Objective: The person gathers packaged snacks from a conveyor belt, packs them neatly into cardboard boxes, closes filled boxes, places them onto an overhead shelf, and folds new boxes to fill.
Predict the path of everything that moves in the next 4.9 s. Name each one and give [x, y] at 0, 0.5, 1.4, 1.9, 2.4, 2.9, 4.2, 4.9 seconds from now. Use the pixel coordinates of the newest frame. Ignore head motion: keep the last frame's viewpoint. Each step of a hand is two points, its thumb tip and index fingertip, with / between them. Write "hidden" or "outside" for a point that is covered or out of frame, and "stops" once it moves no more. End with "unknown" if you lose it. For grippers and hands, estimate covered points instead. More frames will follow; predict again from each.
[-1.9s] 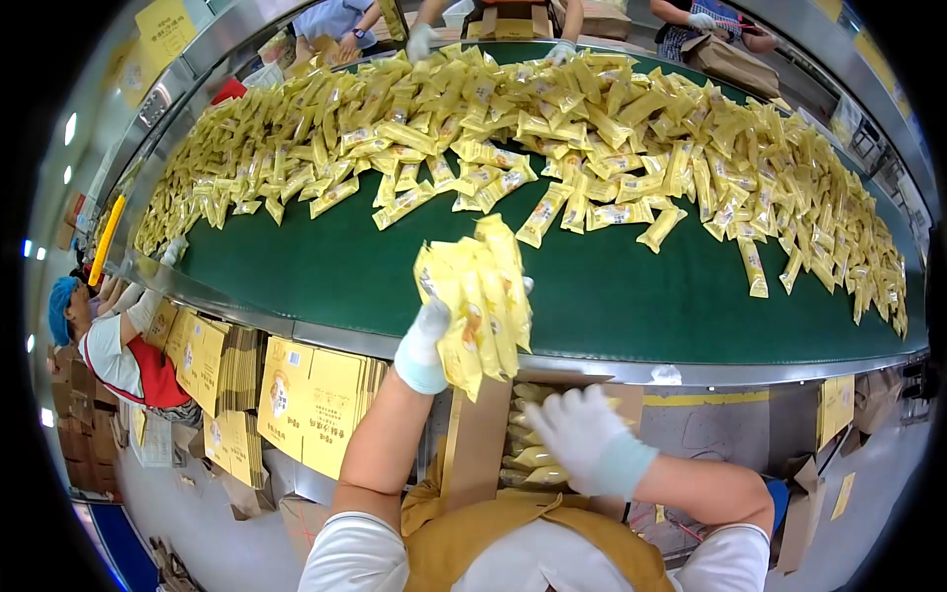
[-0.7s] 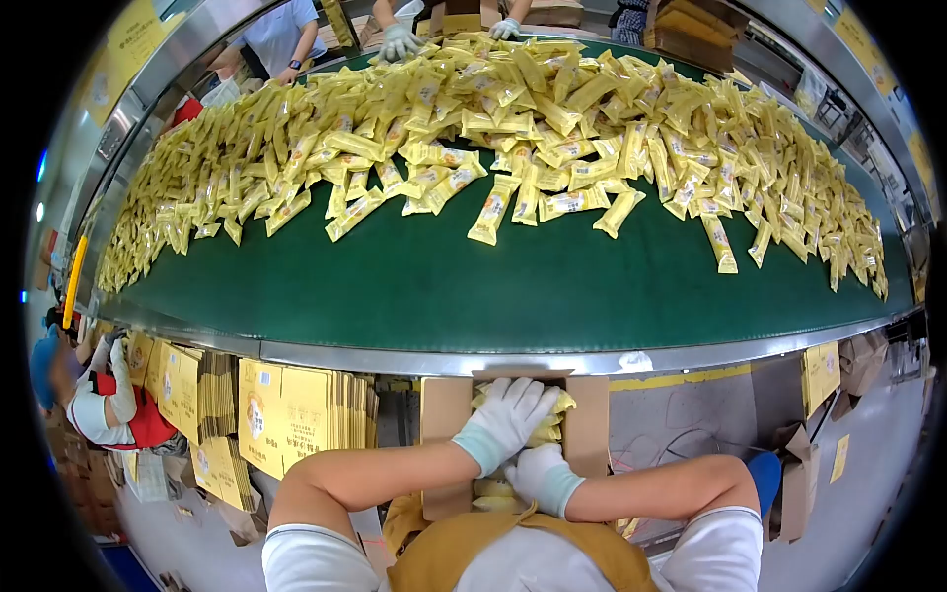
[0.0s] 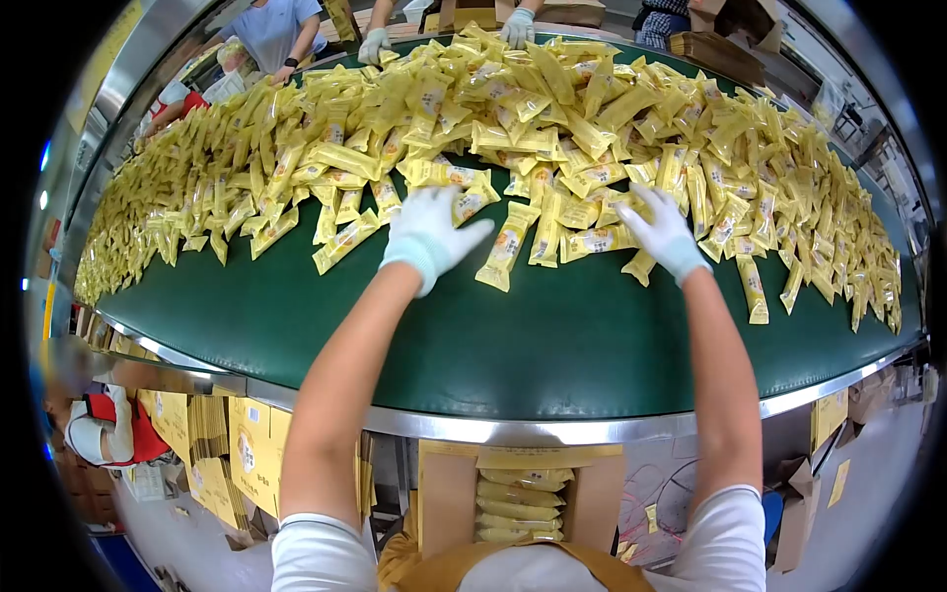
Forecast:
yellow cardboard box: [521, 500] [521, 500] [521, 500] [521, 500] [521, 500] [521, 500] [517, 500] [583, 430]
bunch of yellow snack packets: [451, 200] [465, 298] [462, 291] [410, 261] [428, 314] [436, 340] [520, 541] [560, 467]
bunch of yellow snack packets: [639, 237] [637, 287] [686, 305] [594, 273] [630, 313] [633, 346] [521, 519] [521, 519]
yellow snack packet: hidden [434, 260] [403, 285] [409, 285] [415, 284] [405, 292] stops
yellow snack packet: hidden [583, 274] [648, 306] stops
left hand: [480, 221]/[454, 185] [473, 322]/[474, 284] [468, 318]/[442, 301] [409, 287]/[388, 269] [409, 321]/[416, 296] [445, 368]/[436, 312] [542, 580]/[553, 523] [516, 528]/[495, 475]
right hand: [620, 210]/[634, 189] [601, 355]/[611, 327] [676, 323]/[700, 311] [602, 292]/[604, 270] [649, 321]/[645, 307] [623, 368]/[644, 326] [575, 516]/[612, 483] [674, 455]/[678, 459]

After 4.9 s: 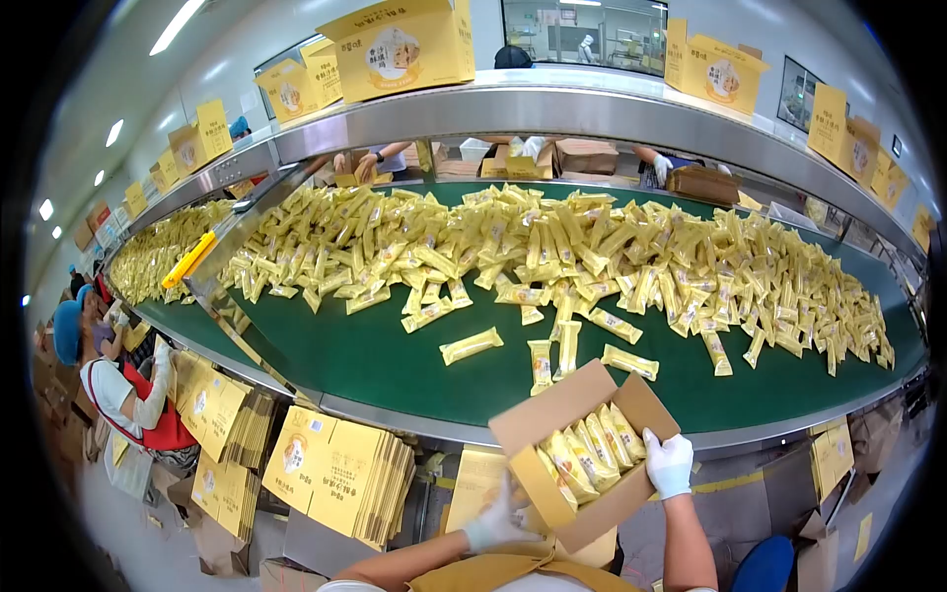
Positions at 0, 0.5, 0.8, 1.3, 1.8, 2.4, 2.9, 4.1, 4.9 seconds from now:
yellow cardboard box: [587, 456] [646, 96] [634, 88] hidden hidden hidden hidden hidden hidden
yellow cardboard box: [496, 496] [496, 496] [496, 496] [496, 496] [496, 496] [496, 496] [496, 496] [592, 495] [532, 501]
heap of yellow snack packets: hidden hidden [569, 249] [575, 279] [569, 291] [541, 340] stops
left hand: [534, 518]/[520, 479] [585, 134]/[538, 97] [569, 61]/[554, 65] [540, 261]/[520, 257] [554, 270]/[545, 267] [509, 345]/[504, 322] [578, 418]/[583, 387] [499, 550]/[542, 545] [517, 517]/[497, 509]
right hand: [649, 434]/[654, 441] [783, 164]/[756, 137] [669, 77]/[681, 66] [623, 270]/[628, 266] [593, 276]/[602, 272] [575, 345]/[583, 322] [616, 439]/[620, 416] [691, 468]/[692, 450] [534, 523]/[565, 505]

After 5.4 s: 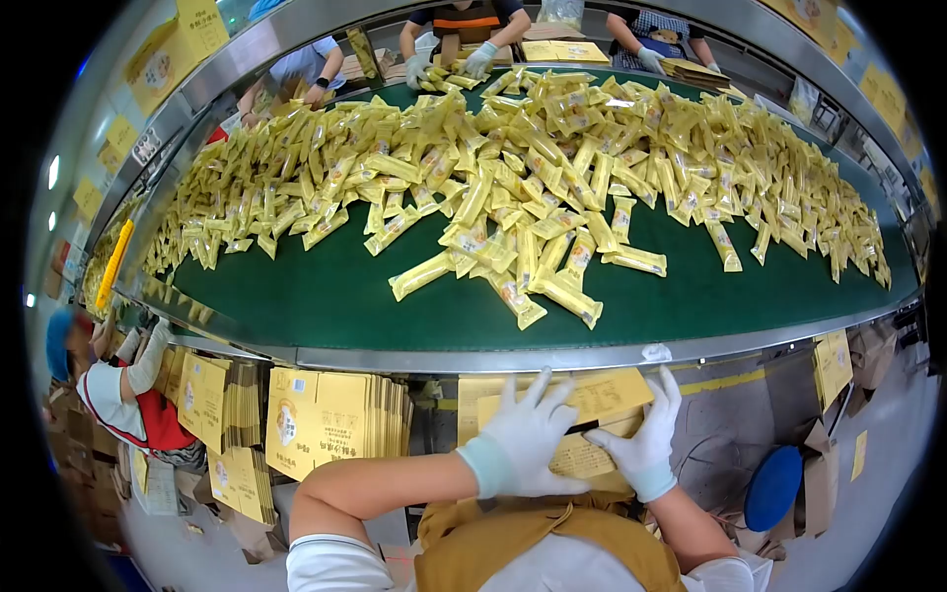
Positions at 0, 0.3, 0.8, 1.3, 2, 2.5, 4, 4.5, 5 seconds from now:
yellow cardboard box: [577, 426] [580, 414] [587, 436] [557, 434] [562, 425] stops
yellow snack packet: [635, 259] [635, 259] [635, 259] [635, 259] [635, 259] [661, 294] hidden hidden hidden
bunch of yellow snack packets: hidden hidden hidden hidden hidden [484, 284] [509, 251] [491, 286] [482, 231]
bunch of yellow snack packets: hidden hidden hidden hidden hidden [606, 262] [602, 271] [628, 284] [528, 322]
left hand: [571, 470]/[575, 410] [570, 475]/[594, 385] [520, 426]/[541, 430] [512, 421]/[505, 419] [533, 265]/[516, 227] [493, 295]/[490, 273] [503, 274]/[491, 250] [509, 320]/[477, 264] [505, 251]/[470, 230]
right hand: [591, 435]/[657, 371] [699, 381]/[684, 363] [643, 433]/[673, 380] [602, 424]/[636, 379] [554, 266]/[570, 228] [594, 281]/[609, 241] [618, 280]/[615, 265] [631, 321]/[643, 269] [532, 361]/[540, 314]

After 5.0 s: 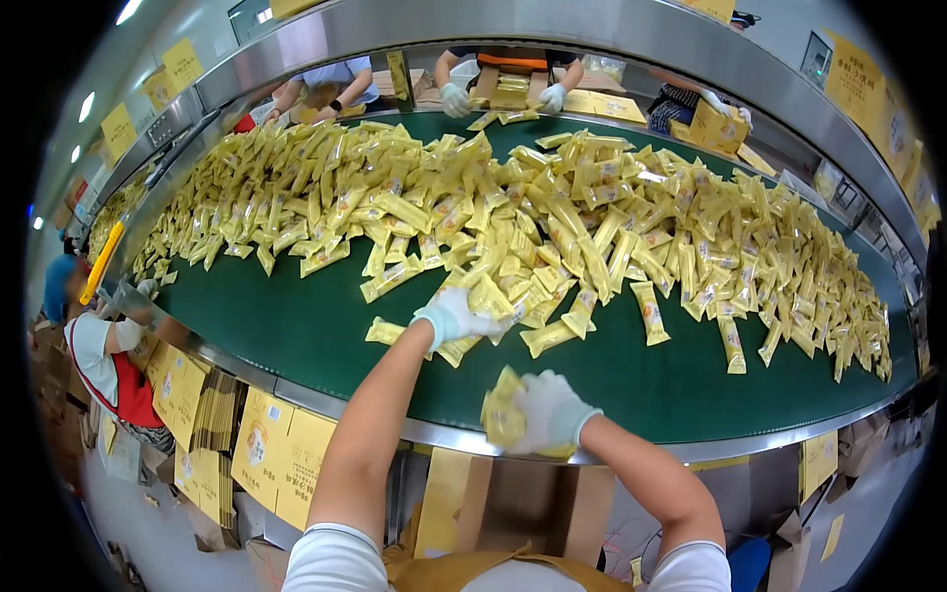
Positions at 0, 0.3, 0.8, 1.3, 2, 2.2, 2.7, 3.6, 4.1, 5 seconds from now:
bunch of yellow snack packets: [482, 305] [485, 330] [441, 359] [562, 527] [530, 485] [538, 488] [526, 487] stops
bunch of yellow snack packets: [513, 413] [594, 384] [618, 397] [567, 476] [510, 544] [512, 546] [516, 534] stops
bunch of yellow snack packets: hidden hidden hidden hidden hidden hidden [490, 278] [459, 350] [486, 321] [469, 362]
bunch of yellow snack packets: hidden hidden hidden hidden hidden hidden [584, 294] [622, 394] [560, 365] [636, 329]
yellow snack packet: hidden hidden [558, 336] [558, 336] [558, 336] [558, 336] [558, 336] [558, 336] [533, 377] [551, 394]
left hand: [503, 332]/[471, 297] [501, 360]/[464, 319] [463, 382]/[435, 348] [546, 578]/[576, 469] [537, 505]/[559, 472] [512, 521]/[542, 482] [539, 292]/[511, 253] [461, 355]/[443, 322] [502, 337]/[473, 323] [452, 376]/[459, 351]
right hand: [510, 453]/[528, 403] [589, 419]/[606, 382] [601, 434]/[636, 353] [509, 555]/[489, 523] [510, 556]/[510, 542] [530, 558]/[518, 546] [557, 278]/[584, 253] [604, 393]/[637, 363] [570, 383]/[570, 354] [636, 342]/[656, 318]

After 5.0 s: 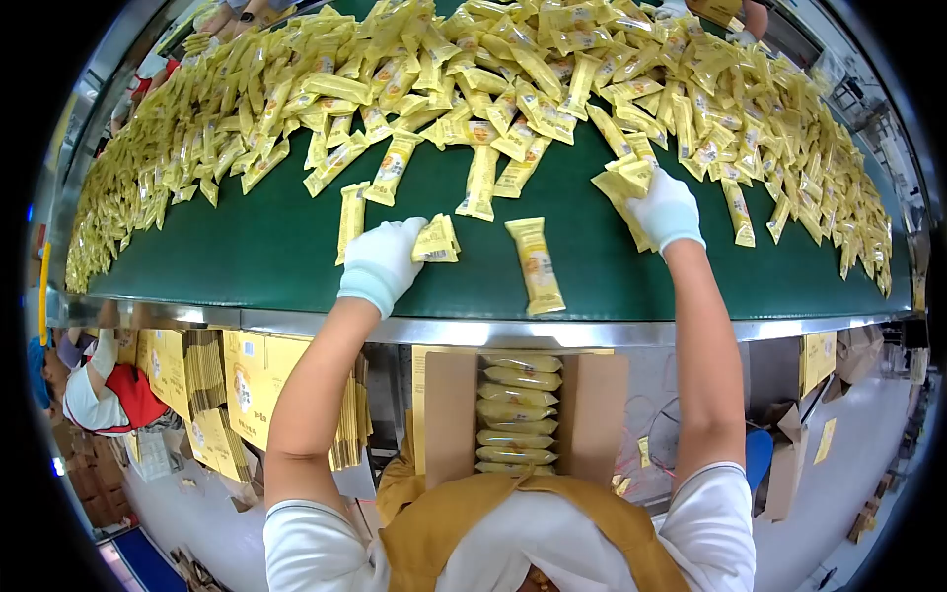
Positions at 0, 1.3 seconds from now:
bunch of yellow snack packets: [432, 240] [337, 216]
bunch of yellow snack packets: [630, 185] [637, 165]
left hand: [415, 260]/[419, 229] [357, 206]/[348, 203]
right hand: [632, 200]/[654, 174] [621, 178]/[633, 168]

